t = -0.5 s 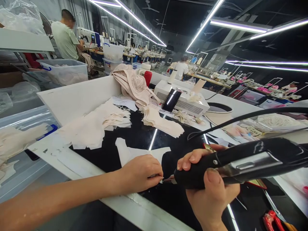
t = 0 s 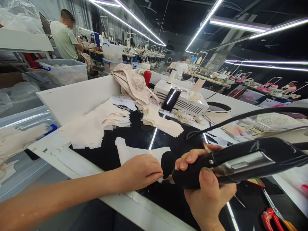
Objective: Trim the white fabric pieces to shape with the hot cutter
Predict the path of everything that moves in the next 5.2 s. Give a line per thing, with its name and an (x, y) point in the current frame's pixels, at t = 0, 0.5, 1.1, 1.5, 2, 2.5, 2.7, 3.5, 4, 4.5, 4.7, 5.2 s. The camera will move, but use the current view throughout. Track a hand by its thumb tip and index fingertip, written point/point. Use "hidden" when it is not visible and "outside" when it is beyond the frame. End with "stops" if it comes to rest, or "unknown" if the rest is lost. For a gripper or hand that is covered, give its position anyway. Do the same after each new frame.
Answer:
white fabric piece: (141, 155) (141, 155) (141, 155) (142, 156) (142, 156) (141, 157) (141, 157) (141, 157) (141, 157) (143, 161) (142, 171) (139, 174)
black handheld hot cutter: (236, 164) (235, 165) (236, 164) (237, 164) (238, 164) (238, 162) (237, 162) (233, 162) (231, 161) (239, 171) (262, 162) (243, 158)
left hand: (162, 176)/(161, 179) (159, 176)/(160, 176) (155, 175)/(161, 182) (159, 178)/(159, 183) (158, 178)/(159, 182) (158, 179)/(158, 183) (159, 179)/(158, 184) (159, 178)/(158, 184) (159, 179)/(159, 184) (156, 188)/(156, 188) (155, 208)/(155, 206) (169, 187)/(175, 183)
right hand: (200, 162)/(208, 148) (202, 163)/(211, 149) (202, 163)/(211, 149) (204, 164)/(212, 150) (202, 163)/(211, 149) (204, 160)/(212, 149) (202, 160)/(210, 149) (200, 159)/(209, 149) (199, 160)/(207, 150) (209, 171)/(213, 154) (229, 157)/(234, 146) (225, 153)/(232, 144)

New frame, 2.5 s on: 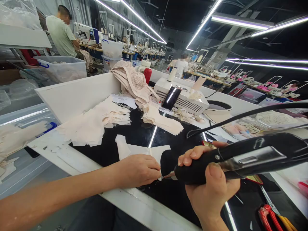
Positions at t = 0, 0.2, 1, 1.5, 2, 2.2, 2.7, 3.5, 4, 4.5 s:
white fabric piece: (141, 154) (142, 154) (142, 154) (142, 154) (144, 158) (143, 168) (140, 171) stops
black handheld hot cutter: (240, 159) (240, 159) (237, 160) (235, 159) (246, 168) (272, 158) (257, 154) (257, 154) (258, 155) (267, 163)
left hand: (159, 176)/(159, 180) (160, 176)/(159, 181) (160, 175)/(159, 181) (160, 176)/(160, 181) (157, 185)/(158, 185) (156, 204)/(156, 202) (170, 184)/(176, 180) (168, 181)/(171, 176) (167, 179)/(170, 176) (171, 178)/(175, 178)
right hand: (208, 157)/(215, 145) (205, 157)/(213, 146) (203, 155)/(212, 146) (202, 156)/(210, 146) (213, 167)/(216, 151) (233, 153)/(238, 143) (228, 150)/(235, 141) (225, 149)/(232, 141) (227, 152)/(232, 142) (233, 158)/(237, 147)

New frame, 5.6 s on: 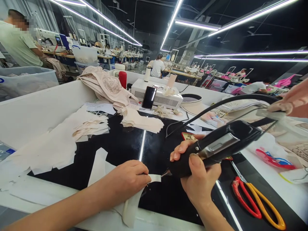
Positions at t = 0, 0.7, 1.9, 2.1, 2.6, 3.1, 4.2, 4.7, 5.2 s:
white fabric piece: (122, 182) (123, 181) (122, 182) (123, 182) (122, 182) (123, 181) (116, 181) (116, 175) (116, 170)
black handheld hot cutter: (213, 148) (215, 150) (198, 146) (198, 146) (206, 148) (204, 154) (208, 156) (202, 160) (207, 160)
left hand: (143, 178)/(150, 182) (140, 182)/(150, 187) (141, 184)/(153, 186) (140, 184)/(153, 186) (141, 182)/(151, 187) (143, 182)/(149, 189) (136, 183)/(148, 191) unknown
right hand: (188, 150)/(194, 138) (188, 152)/(195, 140) (176, 148)/(183, 138) (176, 147)/(183, 137) (182, 148)/(189, 138) (181, 156)/(185, 144) (185, 156)/(191, 145) (175, 161)/(188, 151) (178, 160)/(193, 153)

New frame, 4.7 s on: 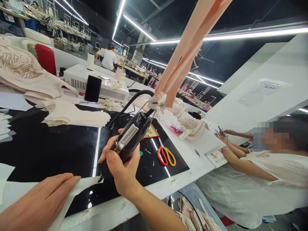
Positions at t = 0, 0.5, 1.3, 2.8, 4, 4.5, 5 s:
white fabric piece: (32, 199) (32, 193) (52, 192) (50, 194) (52, 192) (48, 193) (54, 191)
black handheld hot cutter: (126, 142) (130, 142) (136, 145) (138, 146) (119, 140) (115, 139) (110, 137)
right hand: (102, 151)/(117, 138) (107, 149)/(121, 139) (114, 153)/(124, 139) (114, 156)/(125, 141) (97, 147)/(109, 134) (92, 150)/(106, 134) (86, 149)/(102, 133)

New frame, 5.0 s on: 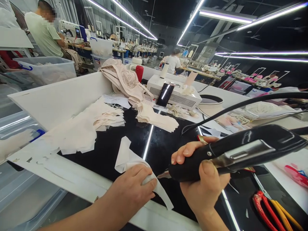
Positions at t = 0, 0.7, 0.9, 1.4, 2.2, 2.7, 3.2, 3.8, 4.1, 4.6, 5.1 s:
white fabric piece: (139, 168) (140, 167) (139, 168) (142, 162) (144, 168) (142, 170) stops
black handheld hot cutter: (230, 154) (212, 144) (212, 143) (253, 170) (263, 180) (262, 180) (261, 180) (261, 179) (261, 179) (261, 179) (247, 165)
left hand: (151, 188)/(155, 183) (154, 193)/(154, 182) (143, 178)/(151, 179) (142, 168)/(147, 168) (148, 175)/(148, 175) (162, 196)/(165, 196) (156, 191)/(163, 191) (157, 188)/(160, 187) stops
right hand: (202, 157)/(205, 142) (186, 145)/(193, 136) (187, 145)/(194, 134) (231, 174)/(228, 152) (226, 177)/(229, 159) (228, 182)/(228, 160) (228, 182)/(228, 160) (223, 178)/(226, 157) (228, 182)/(227, 159) (226, 181)/(227, 158) (219, 166)/(223, 149)

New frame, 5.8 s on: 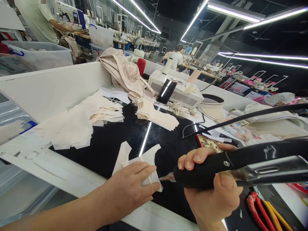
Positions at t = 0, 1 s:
black handheld hot cutter: (250, 166) (240, 156)
right hand: (216, 164)/(221, 148) (204, 152)/(214, 140)

